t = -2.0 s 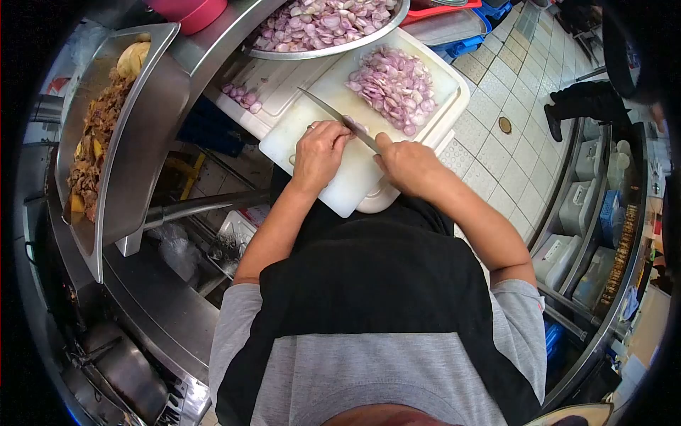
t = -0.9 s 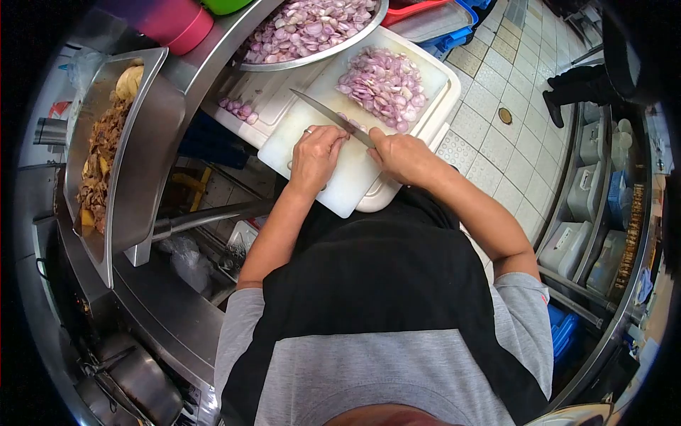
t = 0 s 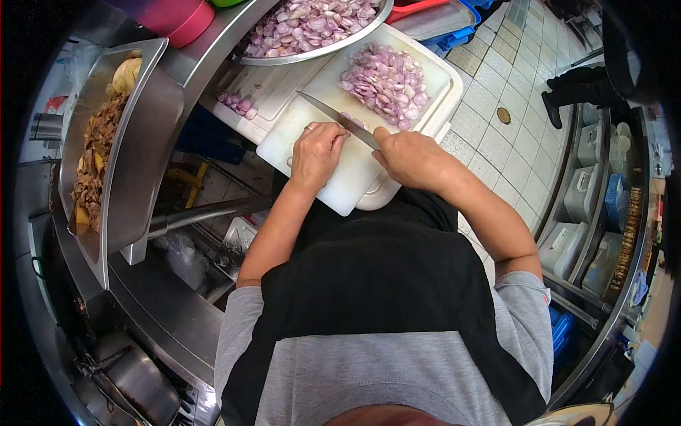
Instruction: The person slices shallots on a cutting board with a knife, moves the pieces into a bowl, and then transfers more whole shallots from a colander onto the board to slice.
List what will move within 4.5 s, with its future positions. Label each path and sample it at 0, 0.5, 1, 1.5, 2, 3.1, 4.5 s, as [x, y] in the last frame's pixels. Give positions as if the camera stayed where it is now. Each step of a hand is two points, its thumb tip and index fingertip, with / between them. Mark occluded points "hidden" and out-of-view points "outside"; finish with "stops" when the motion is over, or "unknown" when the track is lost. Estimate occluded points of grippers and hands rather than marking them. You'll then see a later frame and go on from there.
kitchen knife: [340, 119] [343, 102] [362, 108] [365, 103] [350, 116] [349, 115] [341, 114]
peeled shallot: hidden hidden [220, 99] [314, 112] [352, 129] stops
left hand: [343, 137]/[342, 134] [331, 135]/[332, 128] [215, 103]/[215, 94] [316, 120]/[311, 106] [346, 132]/[348, 122] stops
right hand: [376, 155]/[386, 142] [378, 139]/[391, 130] [399, 145]/[408, 136] [399, 142]/[409, 136] [390, 156]/[399, 144] [391, 155]/[402, 146] [380, 153]/[391, 143]

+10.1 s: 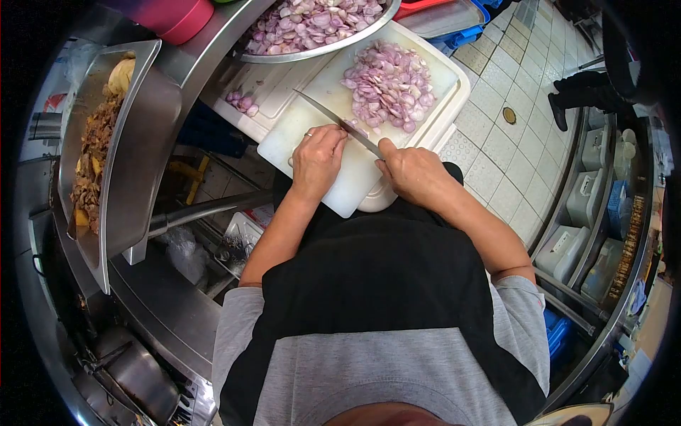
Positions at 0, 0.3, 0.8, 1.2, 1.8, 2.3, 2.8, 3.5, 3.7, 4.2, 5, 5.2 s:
kitchen knife: [339, 120] [338, 121] [338, 121] [332, 116] [340, 122] [334, 108] [353, 125] [356, 123] stops
peeled shallot: hidden hidden hidden hidden hidden hidden [242, 105] [332, 133] [334, 133] [335, 140] [344, 137] [344, 137]
peeled shallot: hidden hidden hidden hidden hidden hidden hidden hidden hidden [320, 140] [302, 114] [288, 95]
left hand: [343, 140]/[343, 135] [343, 141]/[343, 136] [342, 141]/[342, 137] [341, 140]/[342, 136] [341, 142]/[341, 138] [331, 138]/[332, 129] [250, 103]/[242, 94] [329, 143]/[326, 119] [333, 144]/[341, 124] [334, 148]/[331, 129] [308, 121]/[309, 106] [288, 107]/[290, 93]
right hand: [378, 165]/[389, 154] [379, 163]/[391, 153] [378, 163]/[391, 153] [369, 157]/[382, 147] [377, 165]/[389, 155] [376, 147]/[387, 138] [394, 162]/[403, 152] [395, 165]/[407, 156] stops

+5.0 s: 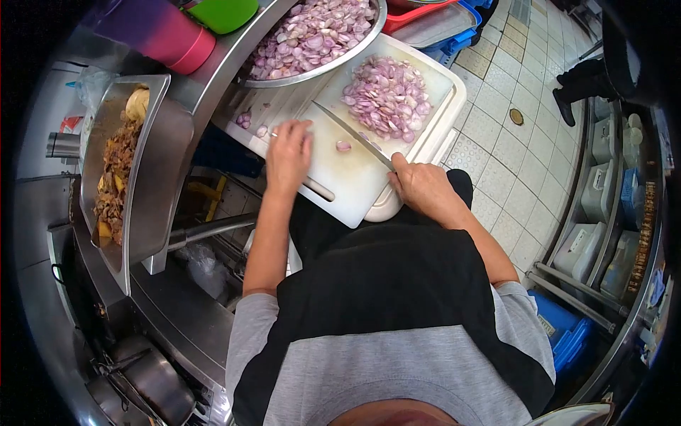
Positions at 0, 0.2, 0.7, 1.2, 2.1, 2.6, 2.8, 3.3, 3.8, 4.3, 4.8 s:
kitchen knife: [355, 135] [356, 134] [355, 135] [356, 139] [348, 134] stops
peeled shallot: [305, 132] [291, 116] stops
left hand: [311, 138]/[311, 125] [292, 127]/[293, 114] [350, 152]/[351, 145] [348, 151]/[351, 143] [346, 153]/[349, 145] stops
right hand: [392, 178]/[403, 169] [392, 176]/[404, 169] [393, 178]/[403, 169] [399, 174]/[410, 164] [389, 170]/[399, 159] [388, 172]/[399, 162] [381, 169]/[391, 160] stops

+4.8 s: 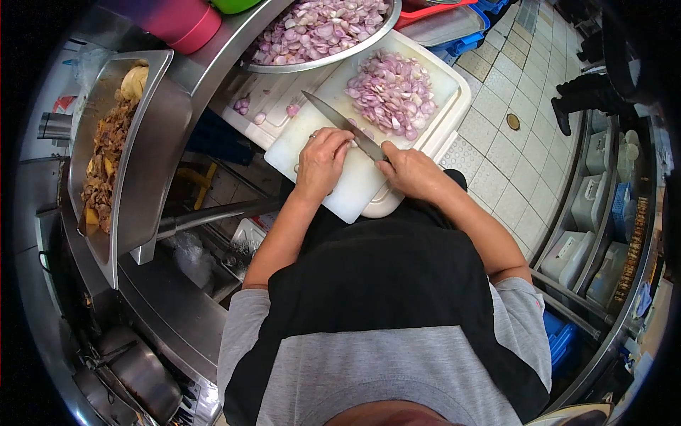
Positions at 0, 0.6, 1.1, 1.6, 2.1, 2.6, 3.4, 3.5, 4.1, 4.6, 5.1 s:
kitchen knife: [347, 126] [350, 131] [345, 128] [346, 130] [344, 128] [346, 127] [352, 137] [350, 135] [362, 130] [356, 132] [353, 130]
peeled shallot: [293, 109] [293, 109] [293, 109] [293, 109] [293, 109] [293, 109] [293, 109] [293, 109] [294, 106] [345, 135] [343, 137]
left hand: [347, 144]/[348, 138] [345, 148]/[349, 141] [348, 148]/[350, 144] [348, 147]/[348, 143] [348, 146]/[348, 143] [346, 147]/[347, 143] [350, 147]/[347, 144] [350, 147]/[347, 144] [295, 108]/[297, 99] [347, 140]/[348, 128] [341, 138]/[341, 129]
right hand: [380, 164]/[391, 157] [388, 172]/[399, 162] [382, 166]/[393, 156] [383, 167]/[394, 159] [380, 165]/[391, 156] [378, 164]/[390, 155] [387, 177]/[399, 169] [386, 174]/[399, 166] [395, 167]/[404, 157] [394, 171]/[406, 163] [391, 171]/[402, 162]

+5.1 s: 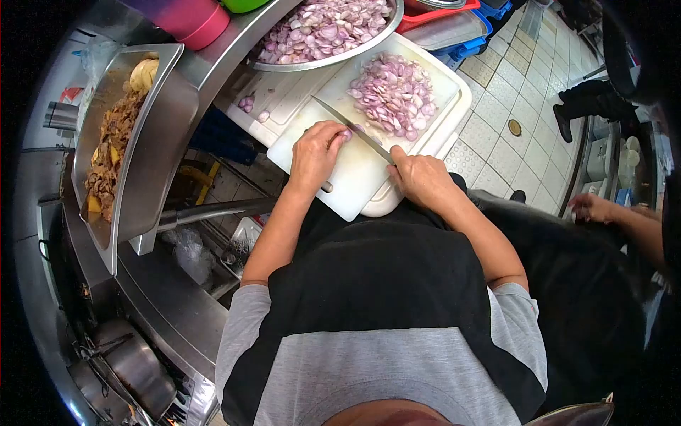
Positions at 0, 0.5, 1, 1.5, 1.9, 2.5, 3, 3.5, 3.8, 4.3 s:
kitchen knife: [354, 129] [350, 128] [345, 123] [343, 124] [344, 125] [344, 127] [342, 126] [341, 126] [339, 126] [355, 125]
right hand: [391, 170]/[402, 161] [386, 168]/[396, 159] [380, 161]/[390, 153] [382, 161]/[392, 152] [379, 163]/[389, 155] [382, 165]/[392, 154] [382, 166]/[392, 156] [380, 164]/[392, 155] [374, 164]/[385, 156] [391, 165]/[404, 157]

